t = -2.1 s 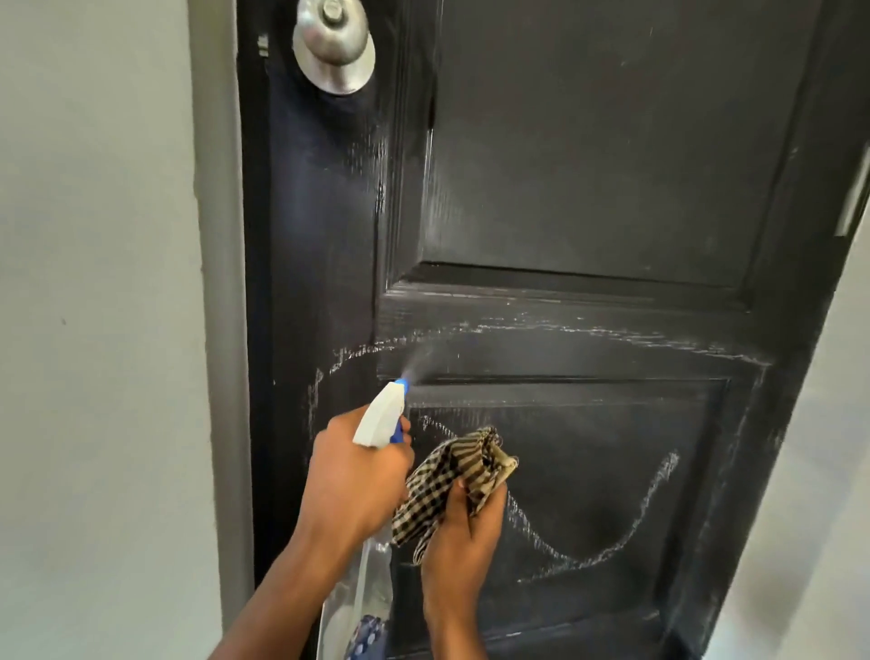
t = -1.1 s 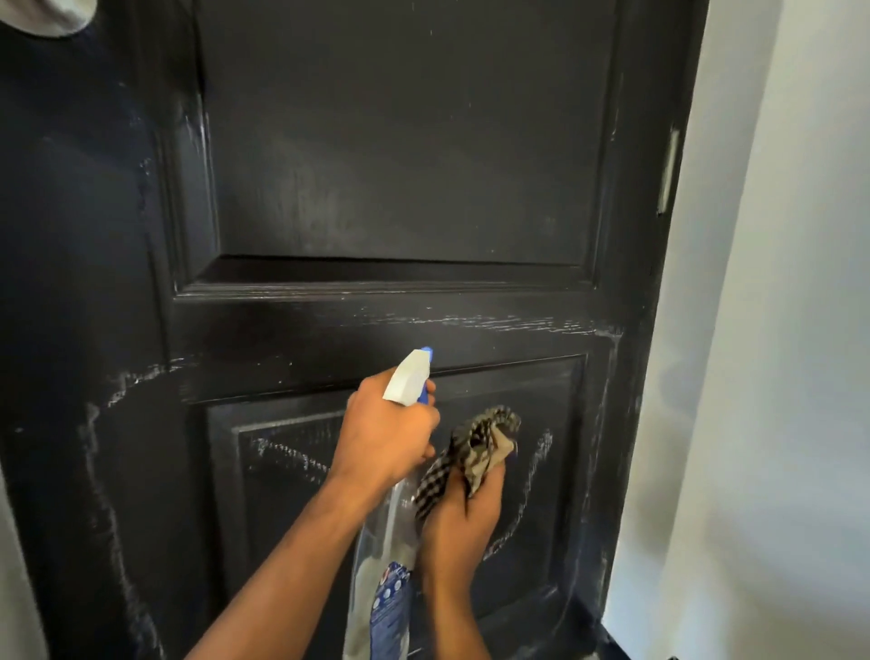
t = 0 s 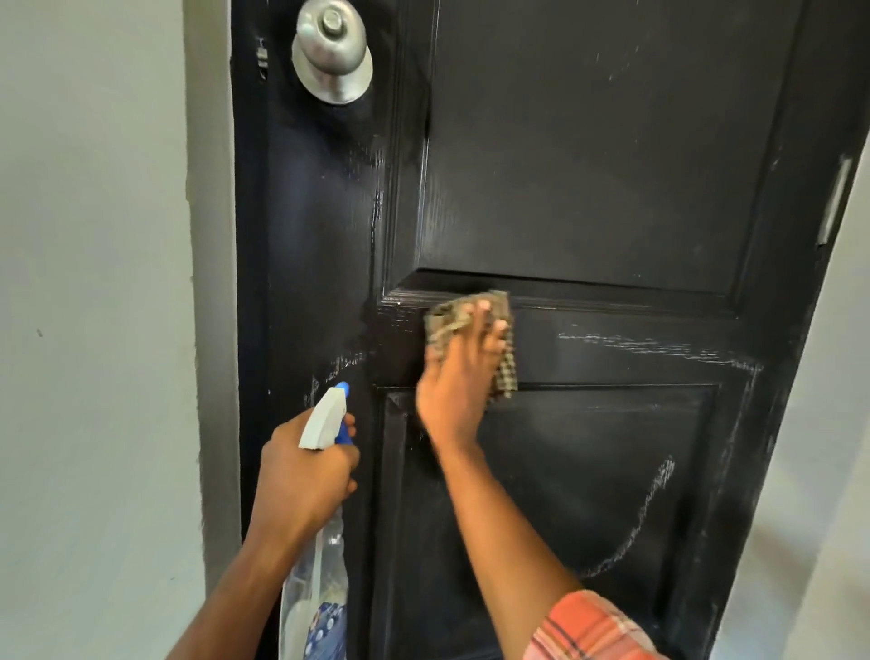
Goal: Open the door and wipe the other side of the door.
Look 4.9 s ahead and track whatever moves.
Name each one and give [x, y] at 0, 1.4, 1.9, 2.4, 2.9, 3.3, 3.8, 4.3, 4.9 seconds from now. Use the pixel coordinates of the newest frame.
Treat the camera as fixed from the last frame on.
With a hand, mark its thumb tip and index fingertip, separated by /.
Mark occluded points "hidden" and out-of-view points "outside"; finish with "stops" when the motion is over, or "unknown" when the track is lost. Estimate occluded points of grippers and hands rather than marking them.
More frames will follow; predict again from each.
clear spray bottle with white and blue trigger: [321, 542] [599, 447] [628, 454] [590, 458] [579, 491] [504, 506] [426, 564] [310, 617] outside
beige and black checkered cloth: [470, 340] [745, 358] [737, 360] [652, 333] [716, 364] [548, 347] [563, 341] [342, 377] [331, 349]
left hand: [346, 455]/[357, 430] [610, 398]/[626, 380] [639, 411]/[654, 392] [598, 415]/[613, 395] [582, 438]/[598, 418] [506, 434]/[516, 415] [424, 472]/[436, 450] [316, 513]/[318, 499] [281, 592]/[272, 568]
right hand: [439, 350]/[465, 313] [720, 349]/[748, 339] [721, 363]/[746, 336] [629, 353]/[640, 310] [688, 352]/[710, 345] [537, 378]/[531, 328] [532, 357]/[551, 315] [335, 410]/[294, 377] [323, 383]/[285, 342]

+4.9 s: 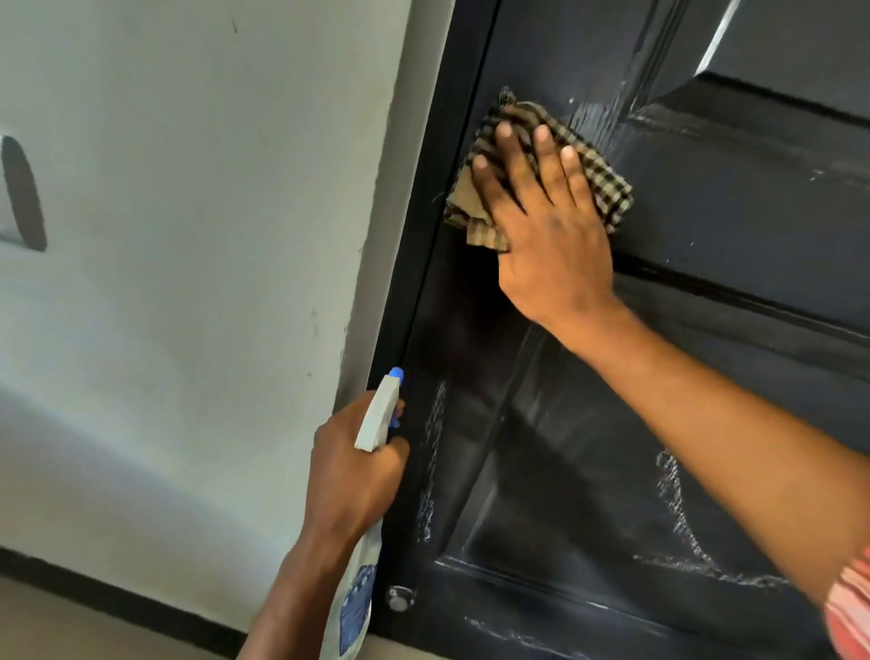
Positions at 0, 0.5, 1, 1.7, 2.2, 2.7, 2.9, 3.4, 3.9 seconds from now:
clear spray bottle with white and blue trigger: [368, 533] [347, 643] [334, 611] [320, 621] [320, 642] outside outside outside outside
beige and black checkered cloth: [536, 177] [448, 444] [434, 428] [442, 415] [390, 560] [373, 608] [379, 615] [516, 642] [430, 601]
left hand: [404, 438]/[402, 410] [392, 534]/[401, 508] [374, 564]/[374, 518] [359, 572]/[350, 529] [355, 601]/[355, 573] [344, 634]/[339, 596] [347, 645]/[346, 610] [347, 656]/[353, 607] [406, 658]/[412, 612]
right hand: [509, 223]/[482, 152] [451, 469]/[410, 430] [424, 450]/[400, 407] [433, 432]/[424, 391] [379, 575]/[370, 552] [355, 649]/[348, 610] [367, 642]/[353, 606] [490, 648]/[522, 625] [412, 625]/[428, 578]

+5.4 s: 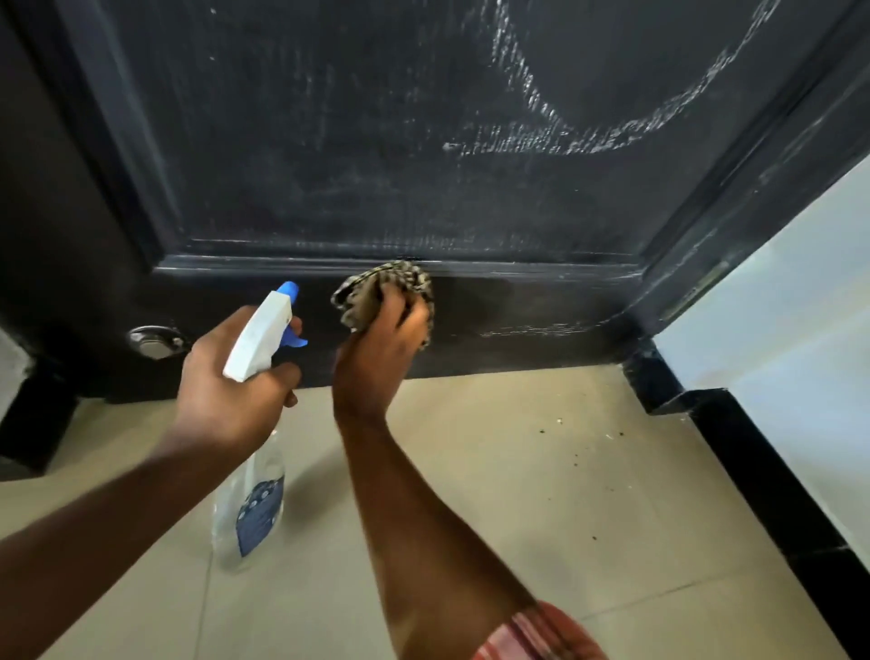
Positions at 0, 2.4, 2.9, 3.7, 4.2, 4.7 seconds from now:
clear spray bottle with white and blue trigger: [256, 442] hidden hidden [201, 485] [186, 511] [233, 511]
beige and black checkered cloth: [385, 301] hidden [352, 370] [497, 356] [237, 353] [468, 320]

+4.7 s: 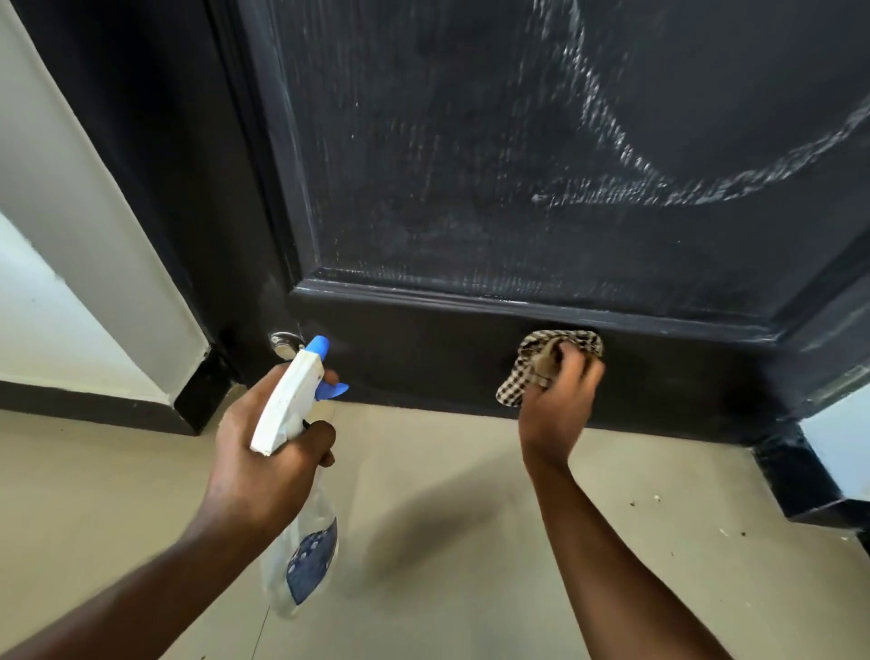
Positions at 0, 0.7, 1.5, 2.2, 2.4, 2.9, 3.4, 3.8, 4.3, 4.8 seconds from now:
clear spray bottle with white and blue trigger: [303, 483] [279, 479] [231, 343] [194, 237] [151, 231] [162, 236] [146, 178] [173, 184] [237, 166] [226, 140]
beige and black checkered cloth: [551, 363] [507, 323] [398, 260] outside outside [345, 157] [321, 37] outside outside outside
left hand: [334, 430]/[337, 380] [324, 402]/[296, 325] [287, 216]/[294, 176] [230, 86]/[237, 38] [181, 89]/[184, 42] [192, 88]/[188, 36] [164, 23]/outside [196, 26]/outside outside outside
right hand: [545, 355]/[557, 348] [493, 331]/[502, 309] [405, 325]/[376, 274] outside outside [343, 165]/[321, 144] [331, 94]/[283, 27] outside outside outside

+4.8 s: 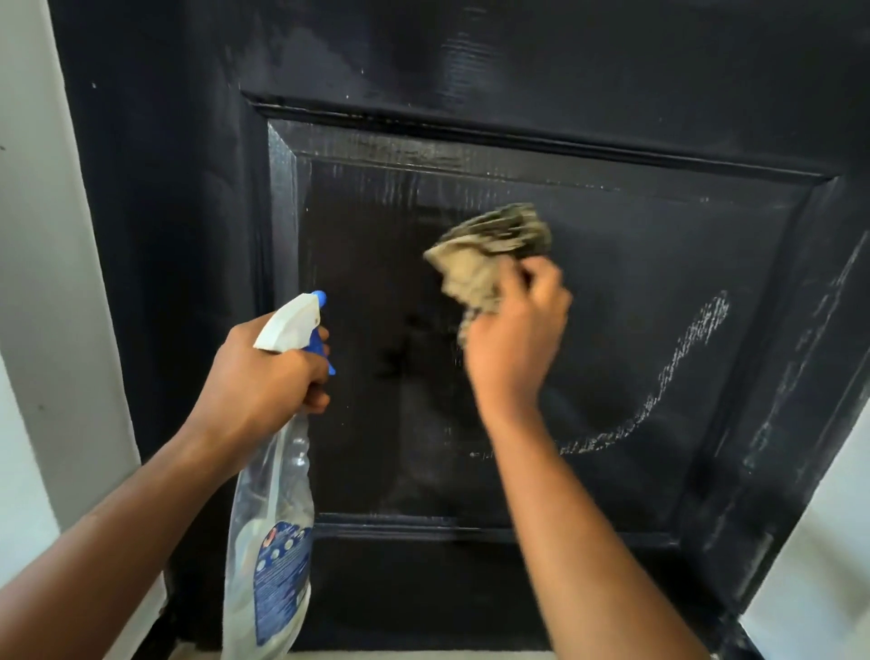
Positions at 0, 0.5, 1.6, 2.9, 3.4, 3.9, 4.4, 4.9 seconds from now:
clear spray bottle with white and blue trigger: [277, 479] [313, 467] [386, 469] [535, 584] [485, 600] [410, 620] [350, 632] [319, 650]
beige and black checkered cloth: [489, 261] [397, 238] [586, 217] [653, 497] [709, 347] [453, 467] [609, 492] [449, 513]
left hand: [316, 367]/[328, 339] [343, 390]/[360, 363] [414, 404]/[437, 370] [559, 538]/[581, 510] [514, 545]/[535, 517] [438, 574]/[437, 542] [383, 577]/[391, 528] [355, 586]/[352, 532]
right hand: [498, 303]/[500, 257] [419, 282]/[399, 243] [616, 273]/[594, 225] [661, 513]/[655, 491] [718, 384]/[716, 352] [468, 490]/[454, 463] [594, 511]/[605, 495] [442, 527]/[444, 508]

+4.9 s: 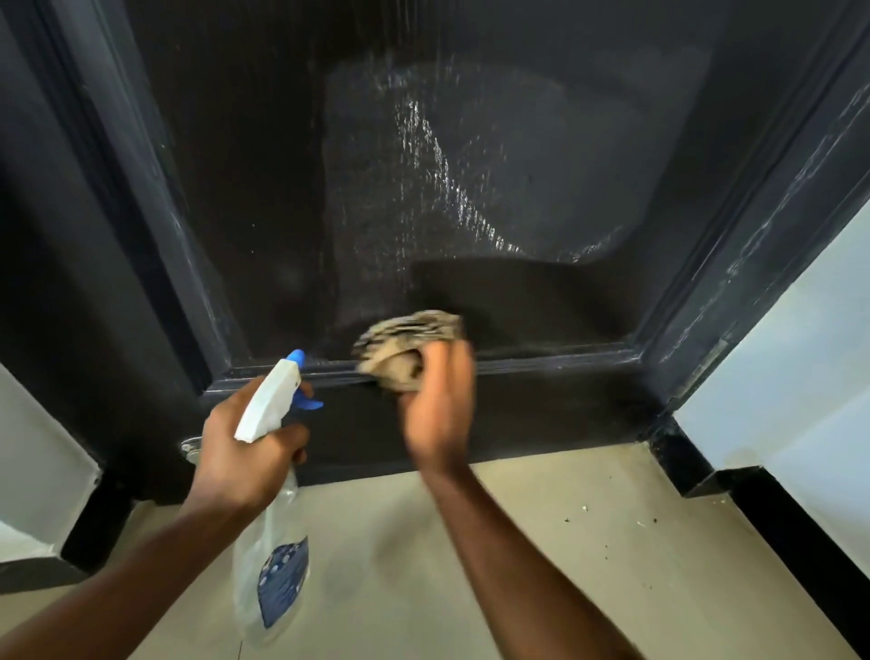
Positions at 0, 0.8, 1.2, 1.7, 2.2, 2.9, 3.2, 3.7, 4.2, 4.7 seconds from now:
clear spray bottle with white and blue trigger: [275, 499] [226, 508] [315, 455] [314, 427] [288, 441] [337, 412] [263, 432] [180, 472] [195, 455] [195, 466]
beige and black checkered cloth: [409, 350] [285, 307] [640, 252] [388, 202] [680, 192] [747, 101] [429, 16] [485, 86] [339, 177] [459, 197]
left hand: [308, 434]/[296, 382] [260, 431]/[268, 391] [348, 373]/[346, 324] [342, 336]/[359, 296] [318, 346]/[335, 301] [363, 343]/[388, 307] [283, 349]/[310, 307] [206, 363]/[223, 330] [224, 353]/[232, 316] [234, 369]/[242, 331]
right hand: [403, 366]/[403, 346] [309, 324]/[300, 316] [632, 270]/[645, 247] [418, 251]/[406, 220] [669, 205]/[706, 178] [743, 115]/[779, 84] [427, 88]/[420, 56] [483, 152]/[489, 114] [348, 235]/[348, 214] [463, 249]/[466, 212]

